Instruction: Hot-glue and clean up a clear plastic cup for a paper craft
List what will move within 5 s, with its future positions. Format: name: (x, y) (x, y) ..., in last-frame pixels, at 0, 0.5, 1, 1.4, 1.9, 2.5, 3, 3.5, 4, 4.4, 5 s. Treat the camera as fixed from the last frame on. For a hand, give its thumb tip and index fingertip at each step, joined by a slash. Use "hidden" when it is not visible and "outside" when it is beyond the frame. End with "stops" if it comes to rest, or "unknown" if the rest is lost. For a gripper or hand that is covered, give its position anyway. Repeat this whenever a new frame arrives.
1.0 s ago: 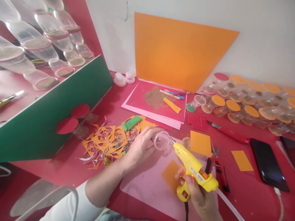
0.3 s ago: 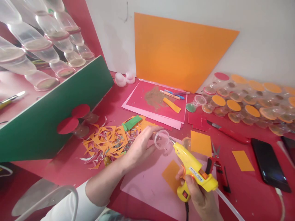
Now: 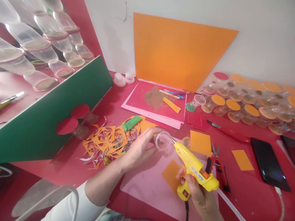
left hand: (157, 145)/(165, 134) (160, 144)/(163, 133) (161, 145)/(166, 133) (160, 143)/(162, 129) (163, 149)/(162, 133) (160, 144)/(163, 131) stops
right hand: (187, 172)/(179, 176) (185, 173)/(177, 176) (186, 173)/(177, 175) (185, 175)/(177, 176) (184, 172)/(177, 175) (185, 171)/(179, 176) (185, 173)/(177, 177) (182, 173)/(176, 177) (179, 171)/(175, 176) (178, 169)/(177, 178) (182, 171)/(177, 179)

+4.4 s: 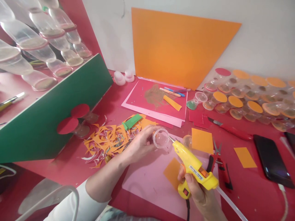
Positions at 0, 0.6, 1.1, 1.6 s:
right hand: (179, 167)/(178, 176) (183, 169)/(178, 177) (184, 171)/(180, 178) (182, 170)/(178, 177)

